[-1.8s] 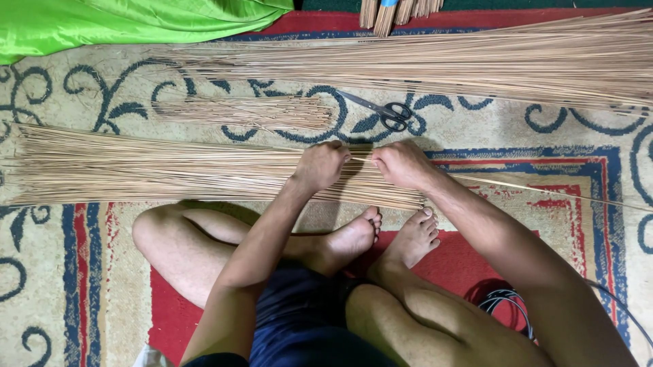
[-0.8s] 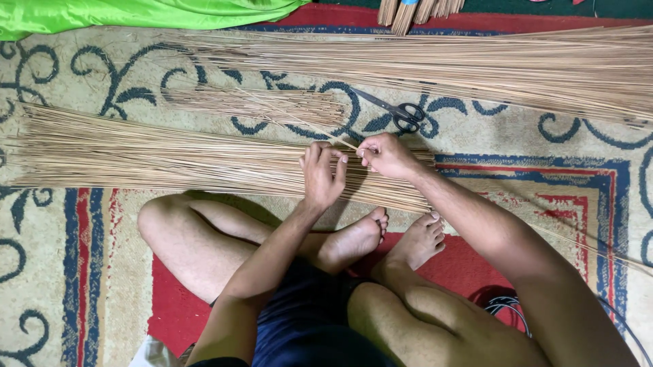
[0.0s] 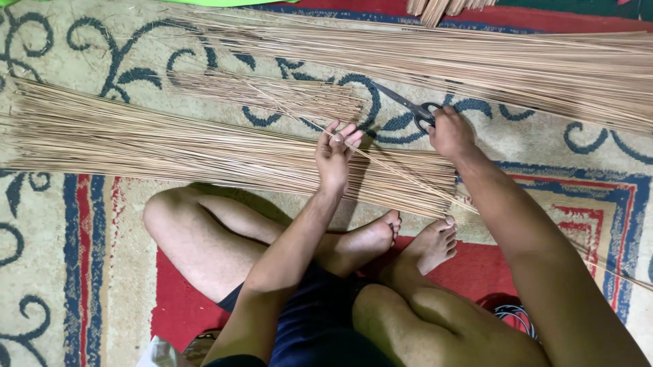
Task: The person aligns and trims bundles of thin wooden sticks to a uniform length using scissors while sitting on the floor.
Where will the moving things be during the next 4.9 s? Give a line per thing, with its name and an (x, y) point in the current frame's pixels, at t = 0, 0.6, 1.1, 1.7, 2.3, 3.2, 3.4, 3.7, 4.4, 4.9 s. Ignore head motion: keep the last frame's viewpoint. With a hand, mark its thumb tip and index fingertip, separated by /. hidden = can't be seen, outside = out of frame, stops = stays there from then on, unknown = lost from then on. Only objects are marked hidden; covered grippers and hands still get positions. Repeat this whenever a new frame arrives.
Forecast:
black-handled scissors: (414, 108) (408, 112) (383, 113) (358, 118) (362, 116) (348, 113) (360, 90) (412, 99) (413, 105) (413, 105)
pair of long thin sticks: (428, 188) (430, 188) (427, 184) (426, 186) (427, 187) (428, 183) (434, 186) (441, 192) (466, 182) (497, 177)
left hand: (335, 136)/(336, 121) (343, 134)/(346, 122) (348, 131)/(352, 119) (356, 127)/(362, 117) (357, 128)/(364, 119) (356, 125)/(363, 129) (349, 124)/(356, 114) (344, 123)/(351, 113) (287, 102)/(290, 91) (370, 153)/(381, 141)
right hand: (428, 131)/(432, 117) (426, 138)/(429, 123) (389, 140)/(410, 128) (398, 122)/(406, 123) (388, 117)/(403, 109) (363, 125)/(381, 111) (372, 115)/(393, 105) (434, 124)/(430, 115) (397, 151)/(396, 161) (397, 152)/(392, 156)

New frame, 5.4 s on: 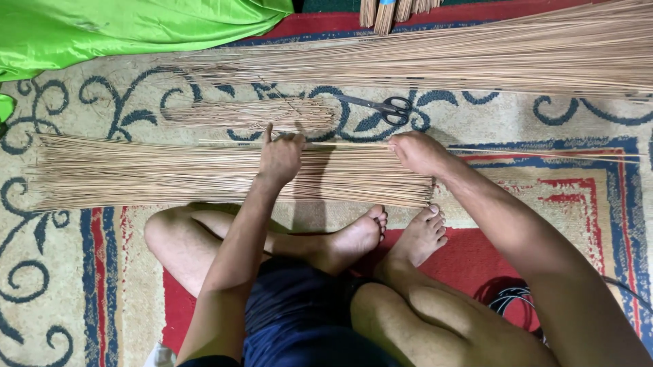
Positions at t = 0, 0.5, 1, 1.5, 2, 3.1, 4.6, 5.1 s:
pair of long thin sticks: (423, 148) (393, 154) (349, 152) (285, 151) (260, 155) (243, 162) hidden hidden
left hand: (297, 148)/(300, 148) (338, 159)/(337, 159) (340, 159)/(336, 159) (307, 158)/(306, 156) (344, 160)/(348, 160) (339, 166)/(342, 169) (334, 154)/(333, 139) (282, 129)/(281, 123)
right hand: (397, 152)/(397, 156) (376, 160)/(370, 161) (382, 157)/(381, 159) (401, 156)/(400, 158) (371, 161)/(368, 160) (429, 163)/(426, 160) (416, 150)/(423, 131) (329, 126)/(330, 123)

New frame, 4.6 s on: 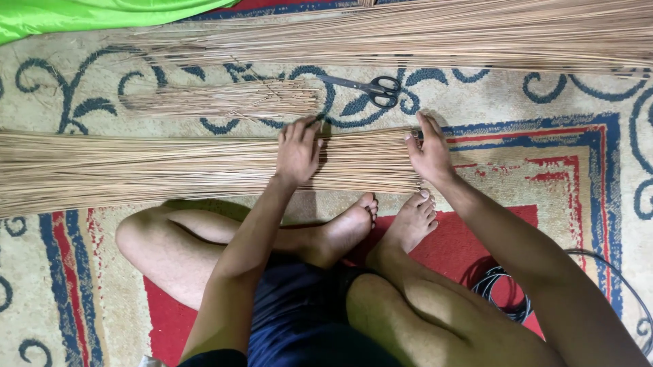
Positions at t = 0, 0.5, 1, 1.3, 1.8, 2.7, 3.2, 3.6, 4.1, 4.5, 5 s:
short thin stick tip: (262, 83) (262, 83) (249, 71) (247, 79) hidden hidden hidden hidden hidden hidden hidden
long thin wooden sticks: hidden hidden hidden hidden hidden hidden (354, 90) (359, 121) (341, 134) (320, 135) (305, 136)
left hand: (322, 142)/(320, 125) (263, 115)/(262, 108) (248, 113)/(246, 107) (245, 107)/(244, 104) (249, 87)/(252, 86) (253, 79)/(253, 66) (288, 105)/(293, 104) (272, 133)/(276, 130) (322, 144)/(328, 139) (313, 141)/(308, 142) (308, 143)/(307, 142)
right hand: (409, 135)/(416, 114) (315, 111)/(315, 107) (284, 106)/(293, 104) (286, 104)/(292, 103) (301, 73)/(301, 69) (291, 61)/(286, 49) (302, 101)/(299, 92) (386, 123)/(385, 121) (376, 136)/(375, 137) (389, 135)/(389, 135) (397, 136)/(395, 135)

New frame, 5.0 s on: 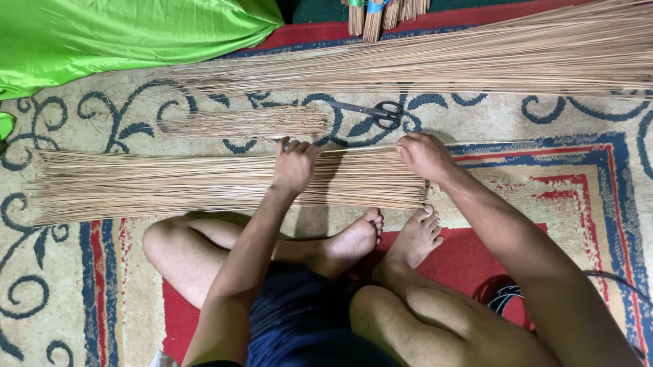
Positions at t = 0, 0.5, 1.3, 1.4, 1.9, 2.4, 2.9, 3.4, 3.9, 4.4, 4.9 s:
long thin wooden sticks: (316, 151) (257, 182) (236, 167) (237, 168) (240, 168) (239, 168) (238, 167) (243, 163) (241, 162) (247, 152) (224, 160)
left hand: (318, 156)/(317, 155) (355, 164)/(353, 164) (334, 154)/(332, 156) (349, 160)/(348, 159) (366, 170)/(365, 169) (368, 173)/(365, 172) (364, 167)/(362, 165) (353, 147)/(353, 147) (357, 141)/(358, 144) (353, 139)/(351, 143) (351, 151)/(357, 159)
right hand: (401, 152)/(399, 151) (367, 162)/(367, 162) (413, 151)/(411, 148) (405, 155)/(401, 154) (419, 170)/(418, 171) (417, 173)/(420, 173) (416, 164)/(419, 165) (420, 130)/(422, 124) (421, 123)/(429, 111) (433, 120)/(441, 109) (405, 128)/(404, 112)

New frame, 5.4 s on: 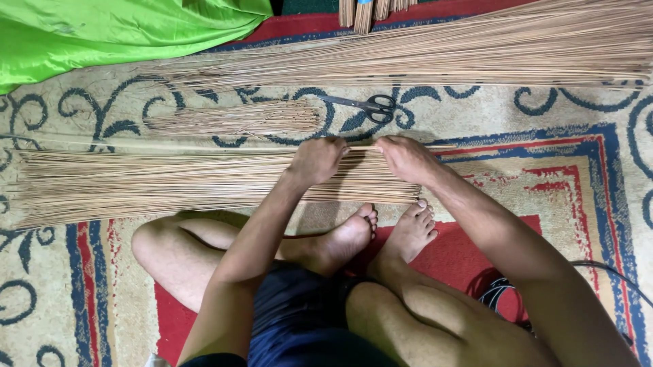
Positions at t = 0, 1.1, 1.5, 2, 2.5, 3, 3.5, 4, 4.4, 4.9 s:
long thin wooden sticks: (253, 151) (333, 154) (351, 151) (386, 152) (425, 153) (434, 148) (421, 153) (434, 168) (427, 159) (421, 157)
left hand: (340, 155)/(340, 154) (334, 163)/(340, 161) (320, 163)/(325, 159) (328, 164)/(336, 161) (325, 166)/(334, 164) (308, 166)/(317, 163) (330, 164)/(342, 158) (327, 163)/(336, 160) (338, 166)/(338, 161) (320, 139)/(319, 128)
right hand: (384, 153)/(380, 152) (366, 160)/(363, 157) (390, 153)/(390, 154) (375, 159)/(375, 161) (370, 163)/(372, 163) (398, 151)/(401, 155) (377, 161)/(376, 162) (362, 164)/(362, 167) (348, 150)/(347, 155) (343, 145)/(340, 149)

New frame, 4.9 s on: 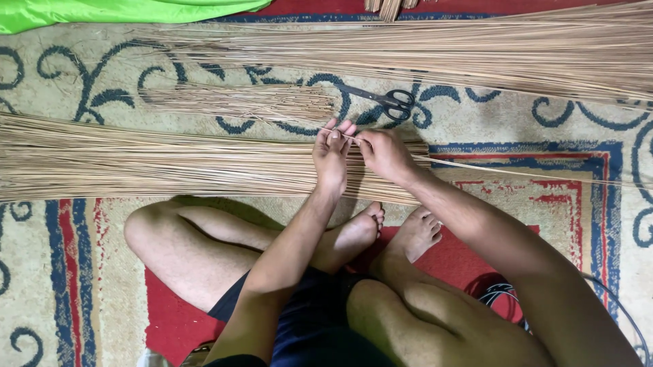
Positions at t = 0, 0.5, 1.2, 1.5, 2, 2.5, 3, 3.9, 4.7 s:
black-handled scissors: (382, 99) (382, 99) (382, 99) (380, 101) (373, 103) (335, 120) (331, 117) (315, 120) (365, 95)
long thin wooden sticks: (441, 162) (432, 162) (423, 152) (417, 155) (418, 158) (426, 163) (424, 163) (417, 161) (425, 158)
left hand: (336, 133)/(335, 120) (328, 132)/(331, 120) (320, 124)/(322, 114) (317, 126)/(319, 116) (312, 123)/(315, 112) (315, 125)/(320, 116) (313, 125)/(320, 120) (310, 127)/(316, 123) (300, 122)/(303, 113)
right hand: (360, 142)/(357, 146) (355, 143)/(348, 143) (360, 123)/(360, 126) (395, 114)/(397, 100) (373, 127)/(383, 113) (353, 139)/(366, 125) (351, 131)/(360, 121) (334, 121)/(337, 110) (379, 112)/(382, 104)

